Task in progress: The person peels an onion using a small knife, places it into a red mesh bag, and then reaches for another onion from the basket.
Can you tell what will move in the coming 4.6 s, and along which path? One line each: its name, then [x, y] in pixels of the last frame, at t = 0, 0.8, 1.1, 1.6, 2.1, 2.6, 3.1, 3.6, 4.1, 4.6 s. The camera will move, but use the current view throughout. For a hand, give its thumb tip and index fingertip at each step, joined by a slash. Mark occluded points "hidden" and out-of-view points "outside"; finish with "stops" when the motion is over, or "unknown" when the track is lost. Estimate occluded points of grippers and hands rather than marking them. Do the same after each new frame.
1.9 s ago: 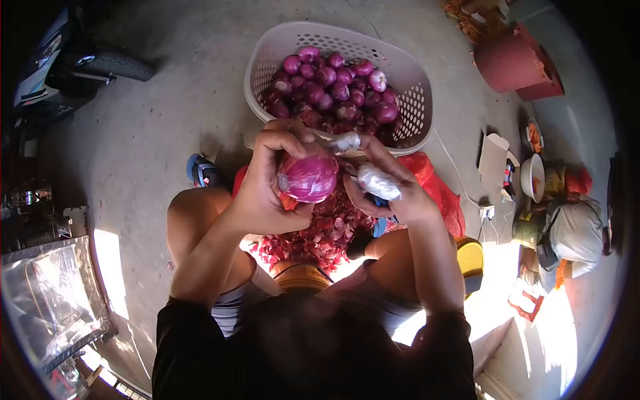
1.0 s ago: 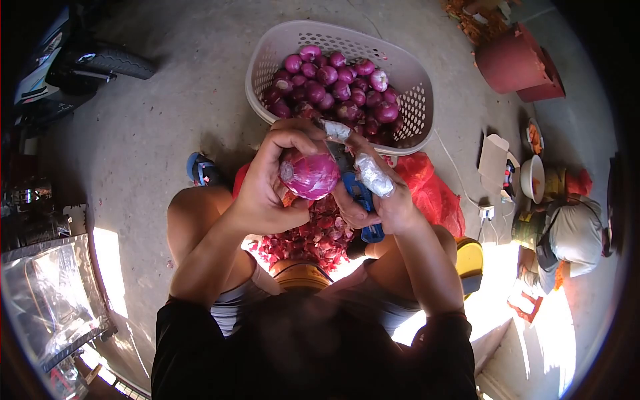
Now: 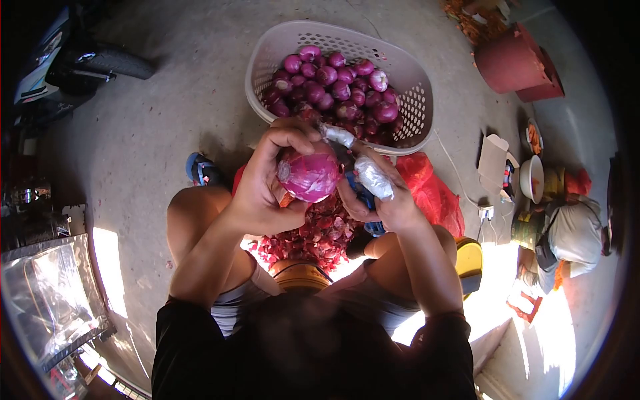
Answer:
large red onion: [309, 173] [300, 162] [297, 162] [294, 156] [298, 160] [294, 158] [296, 158] [296, 159] stops
small blue-handled knife: [352, 178] [347, 174] [344, 169] [342, 169] [347, 174] [342, 168] [343, 170] [342, 170] [351, 160] [345, 169]
left hand: [303, 204]/[307, 147] [301, 199]/[299, 121] [298, 197]/[294, 122] [296, 194]/[287, 122] [293, 194]/[300, 129] [292, 191]/[293, 127] [298, 193]/[292, 128] [295, 186]/[292, 135] [298, 194]/[279, 143] [303, 195]/[285, 139]
right hand: [374, 168]/[338, 136] [345, 195]/[345, 152] [342, 192]/[337, 155] [338, 190]/[336, 143] [354, 199]/[338, 152] [336, 189]/[328, 152] [338, 192]/[338, 146] [338, 191]/[334, 146] [338, 183]/[341, 135] [331, 184]/[337, 142]

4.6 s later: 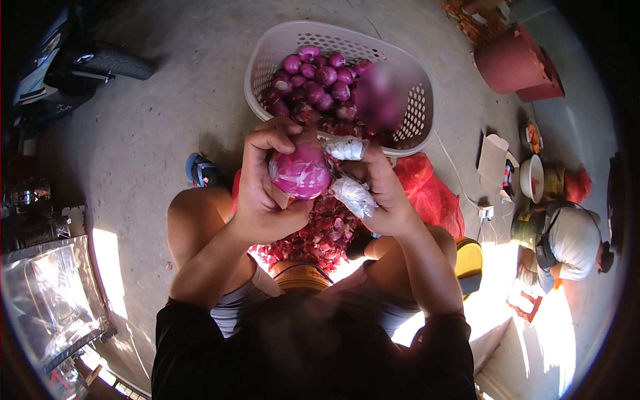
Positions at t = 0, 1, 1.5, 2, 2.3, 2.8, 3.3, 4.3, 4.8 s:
large red onion: [300, 169] [305, 168] [306, 162] [306, 168] [304, 163] [310, 167] [316, 161] [305, 164] [302, 163]
small blue-handled knife: [348, 174] [351, 168] [352, 168] [348, 153] [353, 168] [349, 156] [354, 161] [352, 175] [348, 169]
left hand: [306, 200]/[287, 145] [305, 199]/[297, 150] [303, 194]/[299, 140] [304, 200]/[301, 152] [304, 193]/[304, 152] [306, 194]/[300, 162] [311, 195]/[307, 123] [311, 194]/[294, 137] [309, 192]/[290, 136]
right hand: [333, 189]/[340, 147] [344, 185]/[340, 144] [348, 189]/[347, 144] [348, 175]/[346, 136] [350, 189]/[346, 140] [350, 179]/[344, 139] [346, 184]/[346, 133] [362, 197]/[343, 152] [347, 189]/[337, 154]

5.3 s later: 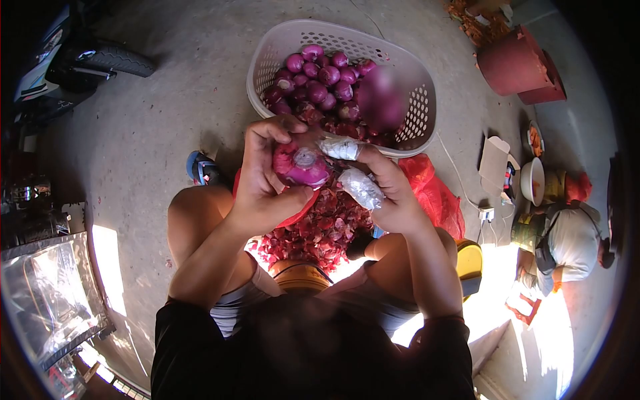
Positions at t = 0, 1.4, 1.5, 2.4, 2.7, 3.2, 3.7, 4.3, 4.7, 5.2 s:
large red onion: [301, 161] [305, 162] [305, 162] [307, 165] [308, 168] [304, 165] [295, 160] [295, 158] [303, 157] [289, 148]
small blue-handled knife: [349, 166] [348, 168] [349, 168] [349, 162] [350, 167] [350, 157] [353, 170] [350, 170] [350, 158] [368, 150]
left hand: [308, 191]/[287, 135] [310, 193]/[292, 138] [310, 192]/[293, 140] [311, 193]/[294, 144] [324, 196]/[299, 146] [326, 192]/[287, 147] [316, 189]/[273, 139] [320, 183]/[272, 138] [324, 183]/[277, 145] [262, 148]/[279, 109]
right hand: [343, 183]/[338, 149] [345, 188]/[338, 148] [345, 189]/[338, 150] [344, 180]/[337, 148] [346, 187]/[340, 150] [347, 173]/[343, 141] [340, 195]/[345, 141] [332, 193]/[340, 141] [342, 177]/[342, 142] [354, 177]/[367, 129]

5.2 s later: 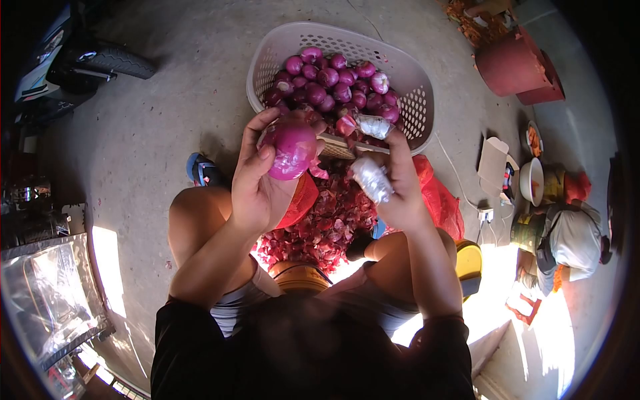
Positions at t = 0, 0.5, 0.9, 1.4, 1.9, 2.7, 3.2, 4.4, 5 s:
large red onion: [288, 148] [298, 153] [296, 154] [294, 154] [296, 155] [292, 153] [299, 156] [293, 151] [289, 150]
small blue-handled knife: [365, 149] [347, 172] [345, 176] [353, 156] [346, 176] [342, 174] [349, 175] [345, 174] [338, 173]
left hand: [262, 147]/[278, 109] [297, 172]/[280, 122] [297, 179]/[278, 125] [288, 177]/[270, 127] [299, 176]/[276, 129] [293, 173]/[272, 127] [296, 167]/[283, 124] [295, 168]/[275, 125] [278, 168]/[266, 122]
right hand: [352, 176]/[364, 129] [330, 191]/[341, 147] [331, 194]/[339, 150] [339, 175]/[349, 132] [334, 195]/[336, 147] [331, 194]/[336, 146] [345, 198]/[342, 151] [334, 195]/[339, 152] [321, 191]/[336, 146]

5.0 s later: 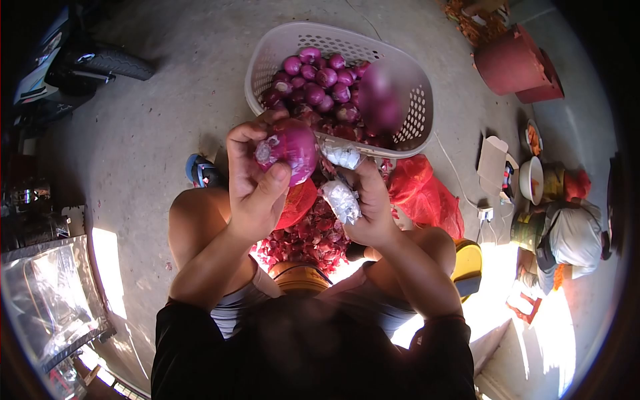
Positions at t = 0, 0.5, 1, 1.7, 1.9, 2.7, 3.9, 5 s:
large red onion: [287, 152] [291, 154] [286, 140] [297, 150] [297, 150] [300, 156] [289, 153] [301, 159]
small blue-handled knife: [337, 174] [336, 166] [353, 167] [347, 170] [346, 167] [347, 169] [352, 150] [353, 175]
left hand: [276, 170]/[264, 124] [277, 170]/[263, 126] [257, 143]/[271, 107] [281, 154]/[285, 117] [281, 154]/[285, 117] [290, 163]/[287, 122] [266, 161]/[269, 119] [295, 172]/[297, 122]
right hand: [320, 192]/[334, 147] [326, 187]/[338, 141] [336, 182]/[353, 128] [336, 185]/[335, 149] [335, 175]/[332, 143] [338, 186]/[336, 140] [341, 171]/[343, 131] [350, 198]/[337, 152]

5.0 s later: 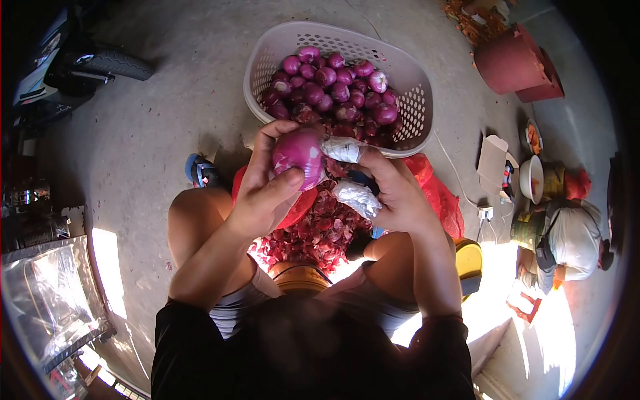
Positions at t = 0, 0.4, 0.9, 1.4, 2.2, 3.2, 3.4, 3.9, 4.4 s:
large red onion: [299, 159] [302, 160] [296, 155] [292, 152] [299, 160] [305, 146] [308, 153] [306, 157] [295, 157]
small blue-handled knife: [352, 175] [354, 174] [340, 165] [344, 167] [350, 171] [360, 167] [356, 169] [353, 167] [353, 144]
left hand: [292, 173]/[295, 122] [298, 164]/[306, 125] [289, 172]/[285, 122] [275, 168]/[278, 116] [285, 167]/[293, 121] [318, 174]/[305, 115] [312, 176]/[311, 124] [309, 187]/[315, 127] [304, 185]/[292, 141]
right hand: [349, 198]/[336, 152] [360, 201]/[341, 156] [323, 180]/[332, 142] [331, 186]/[339, 136] [348, 196]/[338, 151] [354, 189]/[359, 140] [355, 192]/[351, 146] [348, 190]/[341, 151] [345, 162]/[344, 128]

